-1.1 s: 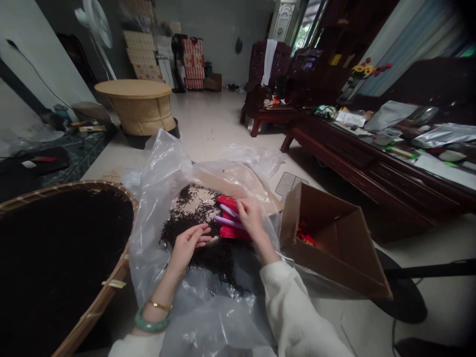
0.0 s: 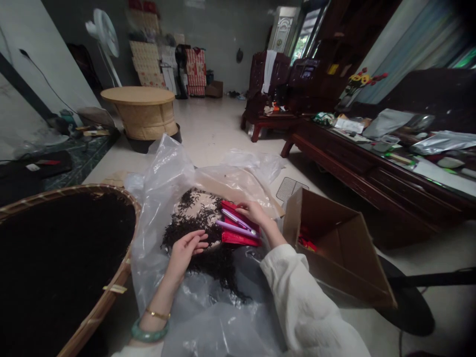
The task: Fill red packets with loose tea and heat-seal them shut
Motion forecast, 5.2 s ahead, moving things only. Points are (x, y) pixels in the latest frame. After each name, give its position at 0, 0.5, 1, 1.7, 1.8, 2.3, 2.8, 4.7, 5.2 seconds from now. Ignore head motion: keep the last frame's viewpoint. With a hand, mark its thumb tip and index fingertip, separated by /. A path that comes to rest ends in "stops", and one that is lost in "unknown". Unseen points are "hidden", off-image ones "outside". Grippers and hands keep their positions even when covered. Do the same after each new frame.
red tea packet with gold label: hidden (234, 204) (231, 207) (232, 207) (231, 207) (234, 207) (203, 257) (209, 242) (208, 246)
left hand: (203, 234)/(204, 232) (204, 235)/(205, 232) (203, 235)/(204, 233) (205, 236)/(206, 234) (205, 236)/(206, 234) (203, 235)/(205, 234) (207, 243)/(209, 232) (205, 245)/(210, 228) (207, 247)/(205, 233)
right hand: (237, 207)/(235, 209) (240, 207)/(238, 213) (236, 214)/(237, 209) (237, 213)/(239, 210) (237, 213)/(239, 211) (240, 213)/(239, 206) (225, 241)/(208, 230) (204, 248)/(210, 247) (203, 243)/(203, 248)

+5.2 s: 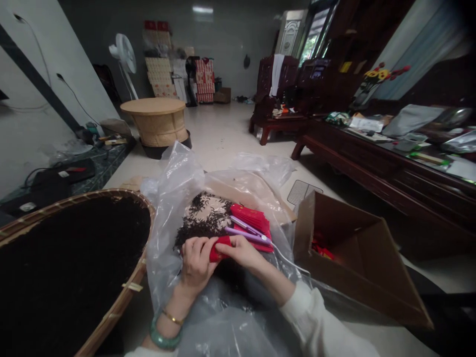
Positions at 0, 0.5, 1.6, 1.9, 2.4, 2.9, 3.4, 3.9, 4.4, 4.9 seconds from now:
red tea packet with gold label: (218, 249) (222, 256) (228, 237) (223, 237) (205, 243) (194, 245) (198, 248) (205, 235) (205, 239) (197, 239)
left hand: (217, 250)/(215, 237) (220, 260)/(222, 240) (216, 226)/(217, 220) (224, 247)/(223, 225) (211, 245)/(206, 231) (197, 248)/(191, 236) (201, 249)/(196, 235) (211, 237)/(203, 226) (212, 240)/(204, 234) (204, 236)/(195, 230)

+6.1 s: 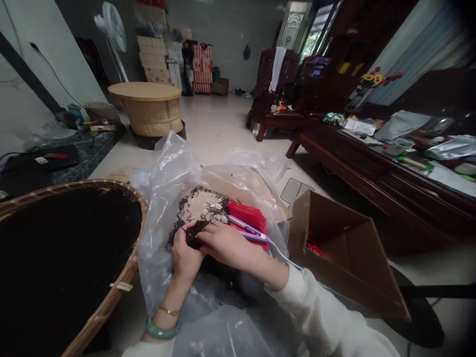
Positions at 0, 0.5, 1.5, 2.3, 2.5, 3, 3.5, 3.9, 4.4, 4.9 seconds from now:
red tea packet with gold label: (193, 237) (188, 236) (194, 237) (198, 239) (201, 241) (198, 238) (205, 244) stops
left hand: (203, 236)/(194, 225) (198, 233)/(186, 224) (205, 235)/(191, 222) (211, 238)/(189, 218) (210, 239)/(193, 221) (204, 241)/(190, 220) (200, 248)/(199, 244) (198, 249)/(199, 251) (205, 251)/(208, 237) (209, 250)/(210, 244)
right hand: (204, 247)/(197, 243) (210, 231)/(202, 224) (201, 232)/(194, 223) (207, 230)/(201, 220) (207, 225)/(201, 227) (206, 241)/(208, 241) (213, 242)/(207, 241) (213, 249)/(217, 248) (213, 251)/(215, 250) (213, 250)/(214, 246)

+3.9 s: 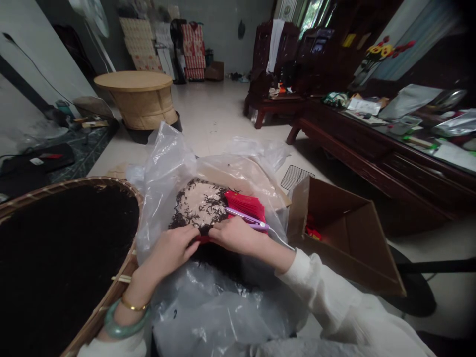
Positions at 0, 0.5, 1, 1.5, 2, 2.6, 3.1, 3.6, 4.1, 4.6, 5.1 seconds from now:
red tea packet with gold label: (203, 238) (202, 239) (202, 239) (202, 235) (217, 251) (215, 260) (215, 250) (211, 260) (209, 261) (210, 262) (211, 254)
left hand: (195, 241)/(197, 242) (203, 243)/(205, 228) (207, 241)/(208, 235) (208, 238)/(206, 229) (213, 234)/(213, 235) (225, 245)/(223, 239) (228, 255)/(221, 240) (221, 258)/(214, 230) (218, 261)/(209, 224) (222, 263)/(214, 226) (221, 255)/(209, 225)
right hand: (210, 240)/(214, 238) (211, 242)/(213, 241) (210, 241)/(211, 237) (212, 239)/(206, 228) (213, 232)/(217, 232) (214, 235)/(216, 238) (219, 228)/(216, 232) (228, 251)/(218, 254) (216, 259)/(214, 253) (220, 260)/(218, 256) (224, 225)/(218, 220)

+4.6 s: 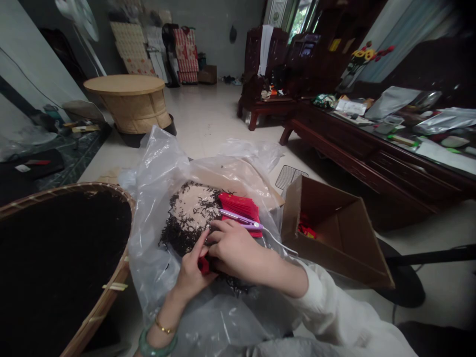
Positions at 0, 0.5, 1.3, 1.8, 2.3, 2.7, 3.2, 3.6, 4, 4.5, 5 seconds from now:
red tea packet with gold label: (204, 264) (205, 257) (204, 259) (203, 258) (200, 257) (204, 261) (203, 263) (201, 261) (214, 267) (217, 266) (215, 258)
left hand: (217, 264)/(207, 227) (215, 256)/(203, 227) (211, 257)/(199, 228) (213, 255)/(198, 227) (214, 253)/(193, 226) (218, 262)/(198, 226) (215, 262)/(197, 226) (216, 261)/(205, 232) (214, 259)/(211, 235) (209, 247)/(210, 249) (203, 244)/(205, 244)
right hand: (213, 262)/(212, 258) (216, 227)/(210, 221) (221, 245)/(222, 249) (207, 252)/(207, 251) (206, 252)/(204, 235) (218, 264)/(214, 264) (216, 231)/(210, 220) (200, 275)/(197, 262) (204, 260)/(206, 259) (210, 248)/(210, 235) (209, 241)/(219, 244)

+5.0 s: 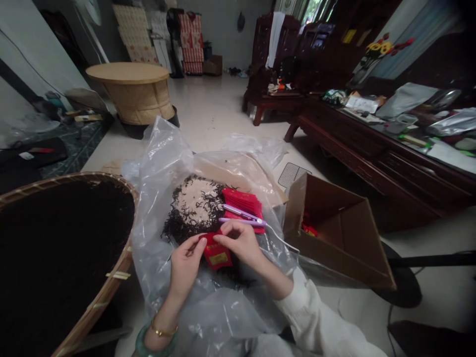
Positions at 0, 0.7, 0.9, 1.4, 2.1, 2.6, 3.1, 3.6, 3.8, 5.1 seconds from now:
red tea packet with gold label: (217, 252) (216, 263) (217, 264) (218, 264) (213, 258) (217, 265) (215, 266) (215, 260) (215, 263) (211, 270)
purple handheld heat sealer: (243, 217) (243, 217) (243, 217) (243, 217) (234, 220) (225, 242) (221, 241) (235, 224) (228, 238) (219, 240)
left hand: (206, 238)/(207, 237) (221, 249)/(217, 240) (223, 249)/(220, 246) (226, 254)/(220, 244) (220, 250)/(216, 243) (225, 256)/(223, 245) (226, 259)/(220, 248) (226, 257)/(220, 245) (227, 258)/(222, 244) (215, 239)/(212, 236)
right hand: (212, 236)/(222, 238) (211, 241)/(213, 241) (213, 240)/(215, 241) (214, 240)/(216, 240) (234, 230)/(232, 212) (222, 261)/(216, 233) (218, 252)/(218, 244) (229, 239)/(227, 220) (226, 253)/(221, 232) (214, 248)/(211, 242)

